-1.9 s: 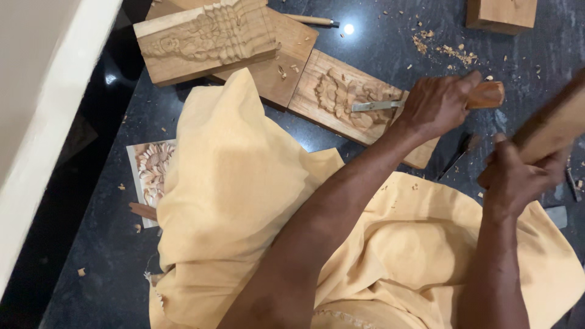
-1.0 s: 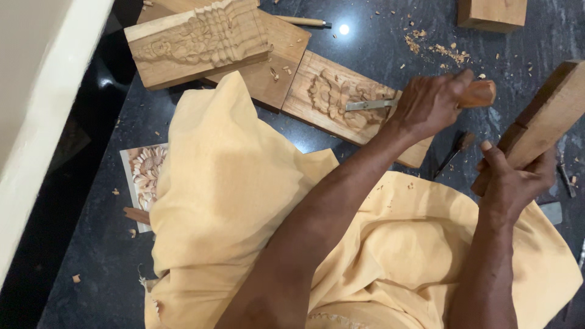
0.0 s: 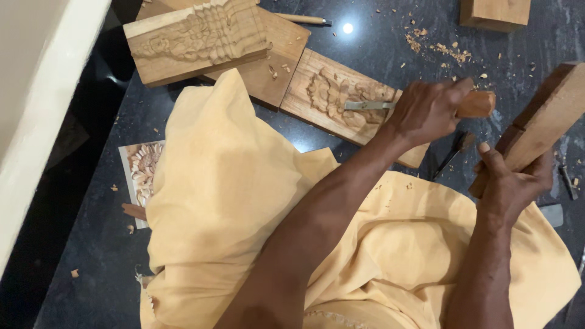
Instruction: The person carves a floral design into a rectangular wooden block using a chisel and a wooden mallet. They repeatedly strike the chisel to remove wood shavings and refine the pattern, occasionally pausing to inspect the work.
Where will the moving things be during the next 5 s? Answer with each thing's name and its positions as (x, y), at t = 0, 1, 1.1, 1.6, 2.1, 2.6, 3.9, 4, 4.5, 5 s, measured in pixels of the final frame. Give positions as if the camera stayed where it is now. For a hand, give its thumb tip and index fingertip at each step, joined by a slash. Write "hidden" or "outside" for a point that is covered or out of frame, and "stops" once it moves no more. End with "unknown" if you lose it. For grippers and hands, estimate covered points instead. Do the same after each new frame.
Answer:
chisel with wooden handle: (420, 104) (414, 99) (411, 97) (422, 101) (424, 102) (419, 100) (409, 109) (428, 114) (415, 113) (414, 114)
wooden block mallet: (534, 125) (510, 110) (534, 117) (558, 142) (553, 142) (553, 141) (522, 136) (559, 139) (541, 159) (559, 164)
left hand: (454, 107)/(469, 82) (447, 97)/(456, 79) (446, 95)/(455, 76) (458, 105)/(468, 81) (456, 103)/(469, 84) (455, 102)/(463, 79) (451, 118)/(461, 99) (466, 127)/(475, 105) (447, 118)/(460, 101) (445, 122)/(459, 106)
right hand: (483, 147)/(513, 137) (485, 146)/(510, 129) (488, 146)/(522, 127) (506, 153)/(543, 147) (502, 154)/(537, 146) (500, 154)/(537, 145) (474, 168)/(522, 148) (489, 166)/(533, 154) (477, 184)/(529, 168) (479, 184)/(541, 173)

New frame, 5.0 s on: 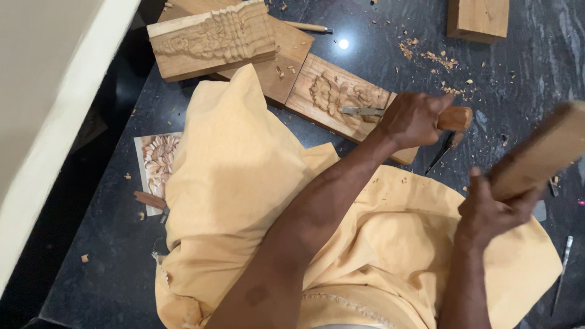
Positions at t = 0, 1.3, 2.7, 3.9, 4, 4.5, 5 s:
chisel with wooden handle: (407, 114) (398, 116) (411, 105) (412, 105) (413, 105) (407, 101) (413, 102)
wooden block mallet: (535, 155) (477, 142) (504, 126) (531, 136) (529, 135) (530, 126) (534, 133)
left hand: (435, 121)/(447, 106) (425, 126)/(440, 103) (443, 112)/(454, 90) (447, 109)/(453, 94) (448, 109)/(453, 94) (443, 104)/(447, 90) (451, 106)/(456, 86)
right hand: (466, 175)/(519, 165) (443, 168)/(498, 150) (456, 158)/(516, 139) (470, 161)/(523, 147) (468, 159)/(531, 144) (462, 150)/(526, 131) (472, 161)/(537, 146)

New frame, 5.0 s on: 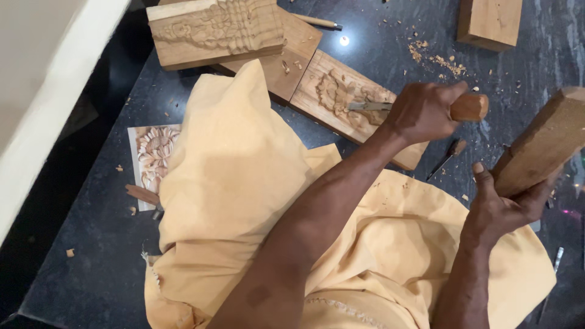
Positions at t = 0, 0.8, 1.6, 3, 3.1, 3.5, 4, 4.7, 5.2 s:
chisel with wooden handle: (419, 107) (421, 106) (415, 101) (417, 102) (417, 102) (429, 101) (421, 109) (422, 106) (438, 109)
wooden block mallet: (539, 146) (545, 134) (518, 121) (536, 116) (539, 119) (547, 136) (543, 156) (561, 146) (551, 150)
left hand: (457, 113)/(464, 93) (454, 113)/(458, 101) (457, 108)/(466, 82) (451, 107)/(459, 90) (450, 108)/(459, 90) (464, 111)/(471, 90) (460, 118)/(466, 97) (457, 110)/(461, 97) (472, 118)/(482, 98)
right hand: (474, 170)/(542, 159) (474, 154)/(524, 145) (472, 154)/(545, 141) (469, 150)/(545, 130) (472, 149)/(550, 132) (472, 159)/(541, 149) (471, 181)/(541, 169) (484, 163)/(543, 150) (480, 171)/(546, 158)

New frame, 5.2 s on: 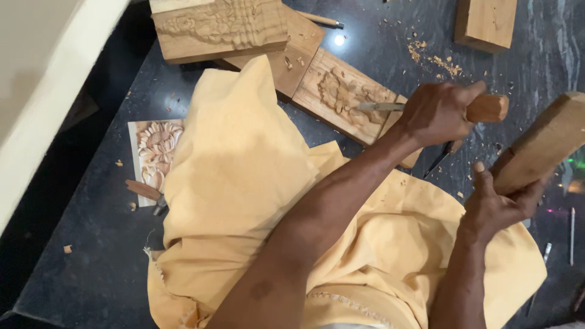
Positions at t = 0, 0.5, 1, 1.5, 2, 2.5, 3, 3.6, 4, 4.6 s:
chisel with wooden handle: (433, 107) (419, 104) (419, 103) (419, 104) (435, 104) (420, 102) (417, 101) (415, 102) (434, 116) (415, 108)
wooden block mallet: (541, 146) (538, 148) (545, 136) (540, 133) (543, 147) (542, 156) (517, 101) (539, 132) (539, 155) (512, 148)
left hand: (466, 115)/(476, 96) (452, 107)/(462, 82) (451, 104)/(462, 83) (451, 108)/(458, 90) (470, 111)/(483, 85) (451, 103)/(461, 77) (451, 99)/(457, 80) (444, 103)/(456, 78) (467, 130)/(480, 115) (449, 114)/(456, 100)
right hand: (473, 167)/(537, 154) (473, 170)/(533, 159) (484, 145)/(544, 131) (476, 149)/(536, 133) (489, 157)/(531, 151) (495, 152)/(540, 152) (477, 142)/(529, 118) (474, 146)/(531, 129) (479, 174)/(531, 161) (456, 174)/(522, 162)

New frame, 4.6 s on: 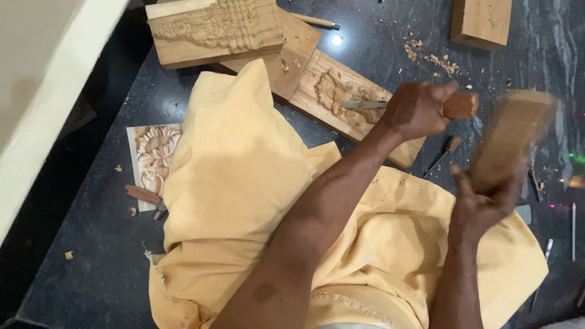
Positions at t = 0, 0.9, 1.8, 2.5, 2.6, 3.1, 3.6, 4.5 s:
chisel with wooden handle: (411, 105) (414, 107) (423, 95) (414, 103) (414, 103) (411, 103) (407, 104) (414, 95)
wooden block mallet: (509, 143) (517, 148) (507, 149) (504, 151) (503, 152) (511, 153) (494, 147) (513, 145)
left hand: (446, 110)/(452, 97) (442, 115)/(453, 102) (446, 112)/(460, 94) (450, 125)/(449, 106) (453, 130)/(451, 108) (441, 119)/(448, 103) (431, 115)/(443, 107) (440, 105)/(449, 92)
right hand: (454, 170)/(520, 156) (457, 171)/(516, 157) (455, 166)/(496, 156) (453, 169)/(496, 157) (452, 169)/(497, 158) (452, 167)/(504, 158) (436, 161)/(466, 152) (450, 162)/(497, 156)

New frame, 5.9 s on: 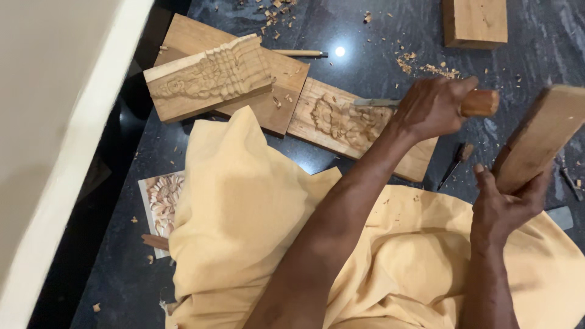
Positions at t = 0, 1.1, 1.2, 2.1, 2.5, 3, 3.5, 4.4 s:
chisel with wooden handle: (427, 102) (415, 99) (411, 99) (411, 96) (417, 95) (415, 94) (410, 95) (387, 117)
wooden block mallet: (539, 140) (537, 118) (502, 116) (534, 110) (544, 118) (533, 102) (515, 104) (437, 180)
left hand: (457, 110)/(466, 94) (443, 102)/(455, 82) (440, 102)/(450, 85) (439, 96)/(451, 69) (452, 95)/(460, 69) (451, 95)/(457, 67) (442, 95)/(450, 64) (421, 130)/(430, 115)
right hand: (478, 170)/(525, 154) (470, 149)/(510, 135) (466, 153)/(504, 133) (472, 146)/(521, 123) (484, 157)/(551, 132) (471, 147)/(533, 120) (459, 142)/(524, 109) (402, 186)/(453, 149)

